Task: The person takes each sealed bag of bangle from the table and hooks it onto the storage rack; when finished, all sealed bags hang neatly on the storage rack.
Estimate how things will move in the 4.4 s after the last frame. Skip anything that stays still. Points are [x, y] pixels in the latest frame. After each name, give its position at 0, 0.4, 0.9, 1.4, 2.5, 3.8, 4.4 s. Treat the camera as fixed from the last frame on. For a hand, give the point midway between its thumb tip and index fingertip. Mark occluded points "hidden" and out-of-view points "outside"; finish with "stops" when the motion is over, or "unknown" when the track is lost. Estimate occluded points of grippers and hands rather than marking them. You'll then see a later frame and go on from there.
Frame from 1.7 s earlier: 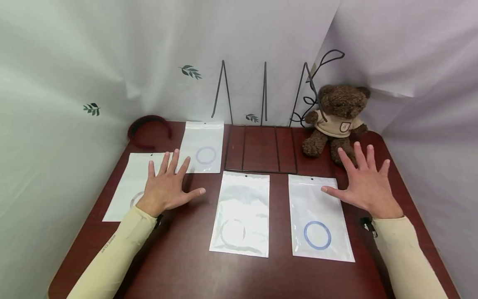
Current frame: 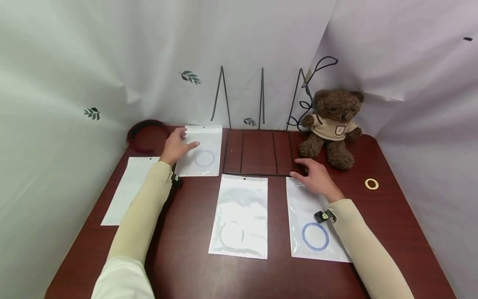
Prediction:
white sealed bag with lavender bangle: [200, 150] [200, 150] [202, 151] [202, 150] [194, 146] [209, 145] [215, 136]
left hand: [186, 135] [188, 132] [190, 135] [187, 127] [169, 123] [181, 128] [188, 116]

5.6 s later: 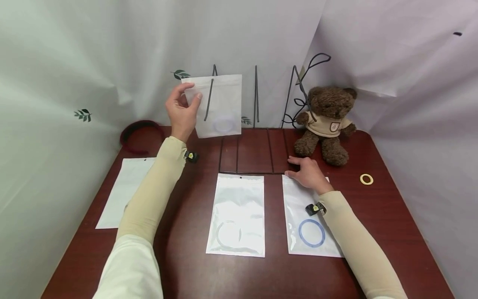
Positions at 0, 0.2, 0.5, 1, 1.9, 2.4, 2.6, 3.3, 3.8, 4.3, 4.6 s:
white sealed bag with pinkish-brown bangle: [122, 191] [122, 191] [122, 191] [122, 191] [122, 191] [136, 192] [136, 193] [139, 194] [139, 188] [154, 182] [166, 166]
left hand: [192, 86] [191, 88] [178, 93] [135, 118] [115, 163] [126, 170] [123, 170] [124, 163] [124, 157] [136, 151] [143, 143]

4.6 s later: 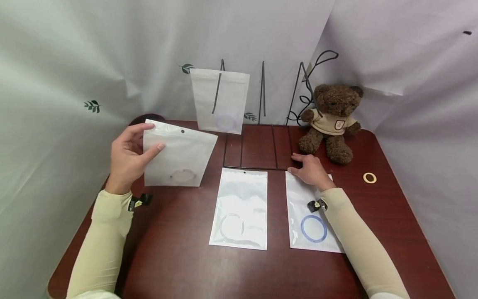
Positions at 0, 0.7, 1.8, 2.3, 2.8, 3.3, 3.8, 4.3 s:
white sealed bag with pinkish-brown bangle: [177, 155] [210, 141] [220, 112] [222, 103] stops
left hand: [151, 135] [184, 119] [197, 90] [200, 80] [193, 89] [205, 126] [218, 148] [221, 155]

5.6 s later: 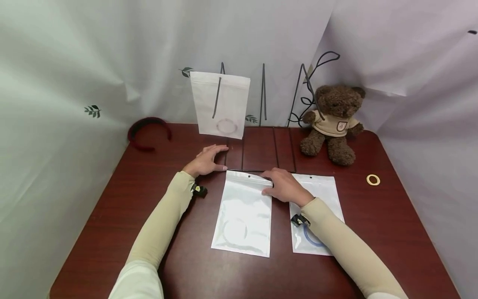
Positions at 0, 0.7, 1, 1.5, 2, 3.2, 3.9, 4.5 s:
white sealed bag with white bangle: [245, 213] [257, 208] [262, 197] [269, 173] [269, 154] [266, 141] [263, 121] [263, 107]
right hand: [258, 185] [275, 180] [284, 168] [291, 150] [290, 130] [285, 112] [284, 94] [282, 79]

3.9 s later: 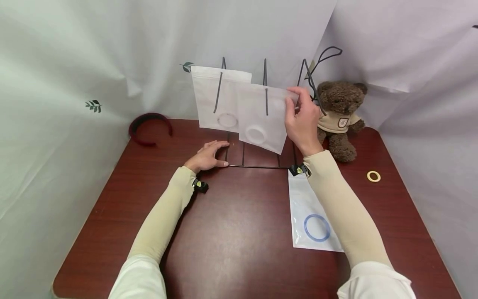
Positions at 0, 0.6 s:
white sealed bag with white bangle: [264, 117] [264, 103]
right hand: [286, 90] [284, 74]

